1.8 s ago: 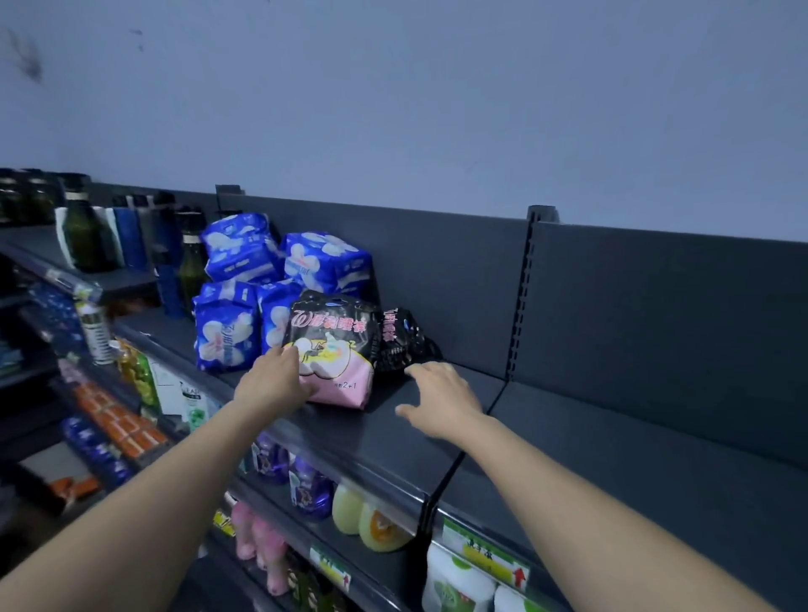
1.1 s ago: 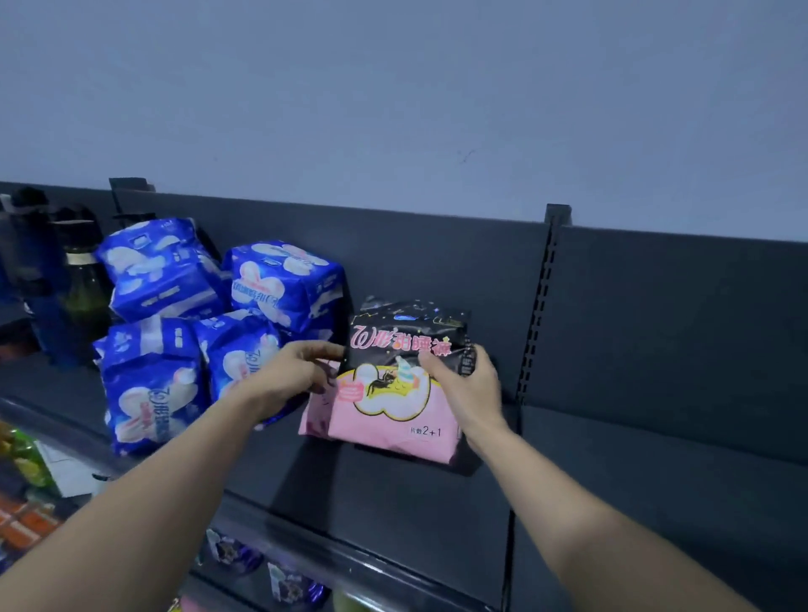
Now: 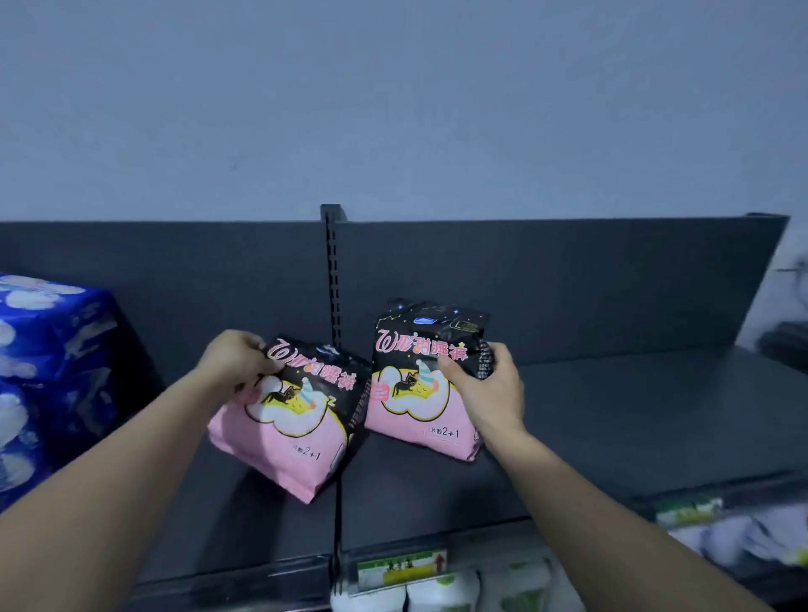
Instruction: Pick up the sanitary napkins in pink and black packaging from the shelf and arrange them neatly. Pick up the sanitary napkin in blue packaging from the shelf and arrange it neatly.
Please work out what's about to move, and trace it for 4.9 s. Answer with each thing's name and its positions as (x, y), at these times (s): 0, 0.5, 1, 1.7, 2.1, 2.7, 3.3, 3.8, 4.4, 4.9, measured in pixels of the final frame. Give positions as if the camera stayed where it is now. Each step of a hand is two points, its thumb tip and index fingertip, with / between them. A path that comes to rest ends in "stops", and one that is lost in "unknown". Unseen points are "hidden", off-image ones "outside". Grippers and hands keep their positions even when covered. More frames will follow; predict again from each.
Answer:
pink and black sanitary napkin pack: (427, 381) outside outside hidden hidden hidden hidden hidden hidden hidden
pink and black sanitary napkin pack: (293, 416) (614, 412) outside outside outside outside outside hidden hidden hidden
left hand: (278, 374)/(262, 368) (555, 374)/(545, 377) outside outside outside outside outside outside outside outside/(478, 539)
right hand: (441, 355)/(469, 350) outside outside unknown

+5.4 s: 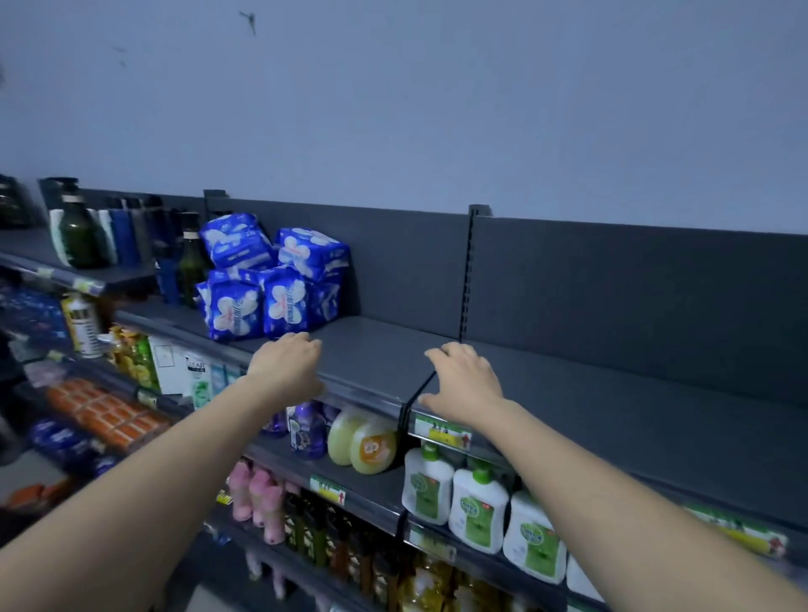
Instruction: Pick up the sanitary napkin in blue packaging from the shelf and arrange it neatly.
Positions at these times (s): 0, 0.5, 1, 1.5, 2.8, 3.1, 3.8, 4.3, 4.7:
blue sanitary napkin pack: (285, 303) (285, 303) (289, 303) (290, 305) (340, 322) (346, 324) (365, 324) (444, 325) (570, 346)
blue sanitary napkin pack: (232, 307) (232, 307) (232, 307) (232, 307) (272, 322) (282, 327) (298, 337) (386, 318) (476, 336)
left hand: (322, 379)/(316, 349) (292, 334)/(283, 318) (283, 286)/(281, 272) (276, 274)/(271, 275) (280, 270)/(271, 277) (294, 276)/(300, 289) (306, 291)/(299, 288) (366, 277)/(354, 279) (446, 297)/(434, 301)
right hand: (415, 393)/(428, 352) (351, 347)/(358, 319) (334, 342)/(343, 319) (311, 314)/(344, 295) (373, 298)/(373, 310) (367, 288)/(382, 298) (383, 324)/(400, 328) (466, 326)/(478, 341) (604, 356)/(618, 383)

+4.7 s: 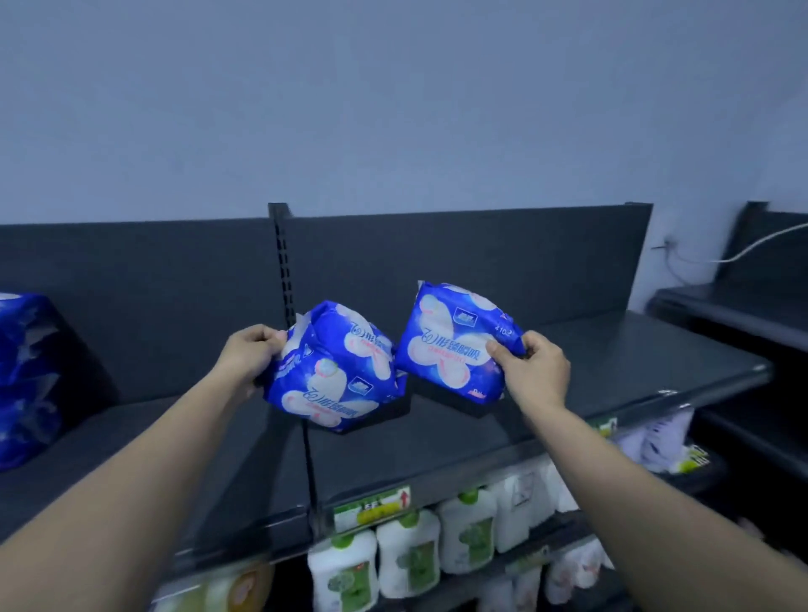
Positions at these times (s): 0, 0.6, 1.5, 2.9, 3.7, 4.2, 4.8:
blue sanitary napkin pack: (460, 343) outside outside outside outside outside hidden
blue sanitary napkin pack: (335, 367) (644, 352) outside outside outside outside hidden
left hand: (283, 334)/(275, 346) (552, 343)/(558, 338) (774, 297)/(785, 289) outside outside (779, 317)/(761, 289) (584, 338)/(560, 310)
right hand: (491, 342)/(520, 363) outside outside outside outside outside (643, 337)/(629, 307)

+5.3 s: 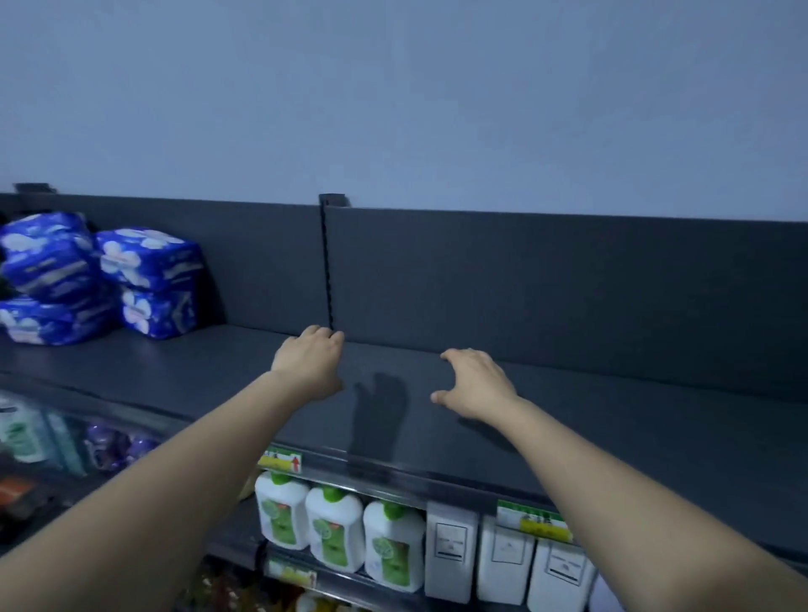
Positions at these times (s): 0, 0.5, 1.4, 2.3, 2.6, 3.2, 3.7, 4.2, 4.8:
blue sanitary napkin pack: (149, 257) (149, 257) (147, 249) (172, 313) (165, 309) (208, 306) (236, 315) (399, 347) outside
blue sanitary napkin pack: (160, 309) (160, 309) (160, 309) (160, 309) (159, 299) (158, 308) (188, 297) (331, 304) (670, 389)
left hand: (345, 377)/(340, 337) (205, 362)/(199, 331) (132, 279)/(130, 240) (176, 267)/(177, 267) (149, 306)/(163, 291) (162, 317)/(185, 289) (199, 282)/(193, 280) (341, 286)/(331, 277) (649, 338)/(627, 332)
right hand: (429, 392)/(443, 352) (280, 373)/(295, 340) (205, 321)/(219, 301) (195, 296)/(202, 272) (184, 318)/(198, 291) (237, 301)/(256, 289) (291, 306)/(291, 308) (467, 333)/(465, 341) outside

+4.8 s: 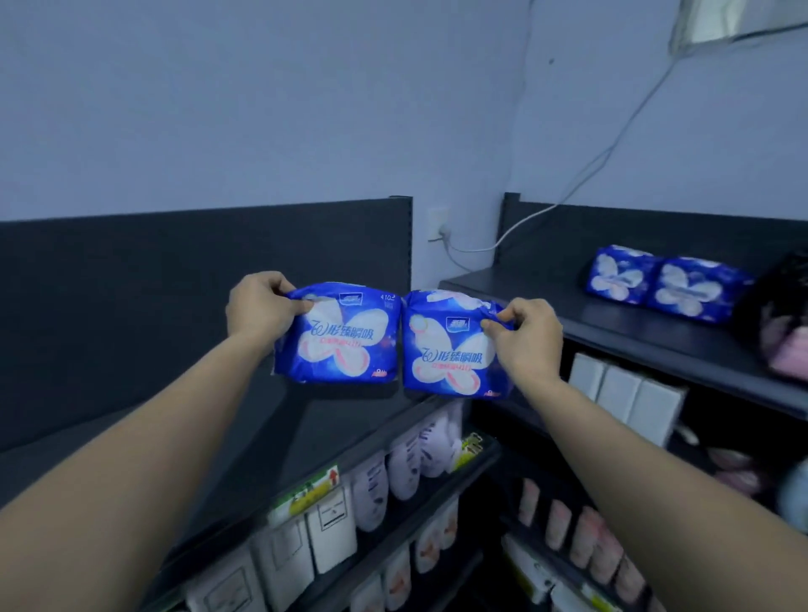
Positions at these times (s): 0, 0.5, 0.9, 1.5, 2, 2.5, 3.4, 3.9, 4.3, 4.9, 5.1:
blue sanitary napkin pack: (457, 344) (559, 307) (596, 299) (606, 296) (604, 299) (601, 297) (589, 287) stops
blue sanitary napkin pack: (340, 334) (468, 279) (517, 262) (546, 260) (560, 259) stops
left hand: (309, 305)/(293, 305) (444, 258)/(436, 259) (493, 248)/(486, 248) (523, 252)/(519, 248) (549, 259)/(545, 247) (548, 270)/(539, 237) (422, 326)/(405, 297) (179, 469)/(134, 415) outside unknown
right hand: (485, 322)/(497, 325) (584, 279)/(595, 282) (618, 270)/(626, 274) (628, 270)/(637, 271) (613, 278)/(635, 272) (607, 279)/(635, 260) (487, 324)/(481, 295) (307, 414)/(289, 366) outside unknown

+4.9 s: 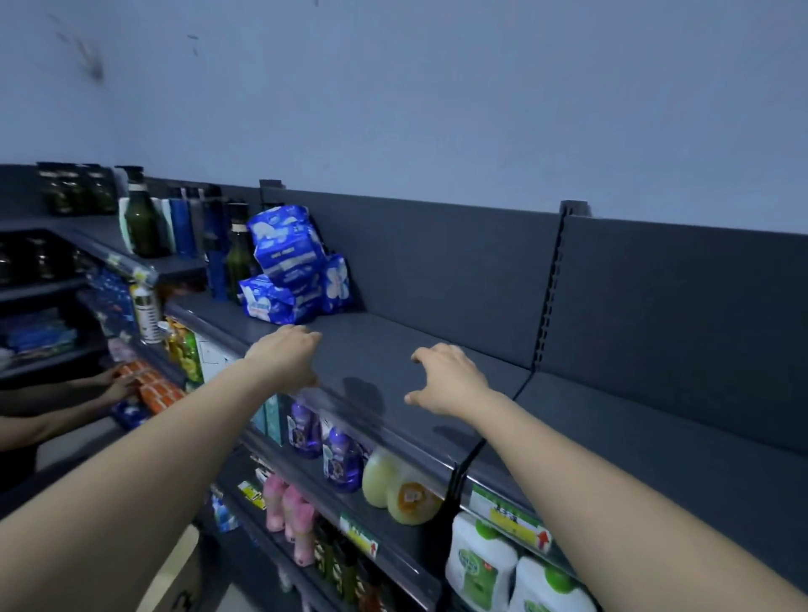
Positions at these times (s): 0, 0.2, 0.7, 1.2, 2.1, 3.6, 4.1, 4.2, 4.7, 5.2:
blue sanitary napkin pack: (290, 254) (290, 254) (291, 249) (295, 244) (370, 297) (489, 333) (739, 439) outside hidden hidden
blue sanitary napkin pack: (333, 283) (333, 283) (333, 283) (333, 283) (329, 282) (426, 314) (584, 370) (639, 394) outside hidden
left hand: (318, 380)/(315, 342) (302, 347)/(297, 314) (291, 281)/(273, 250) (284, 234)/(284, 236) (318, 284)/(326, 258) (420, 280)/(402, 274) (569, 316)/(541, 309) (619, 333)/(587, 325) outside unknown
right hand: (402, 395)/(413, 353) (371, 359)/(379, 325) (343, 328)/(353, 305) (339, 298)/(352, 279) (395, 297)/(406, 292) (533, 334)/(535, 339) outside outside unknown

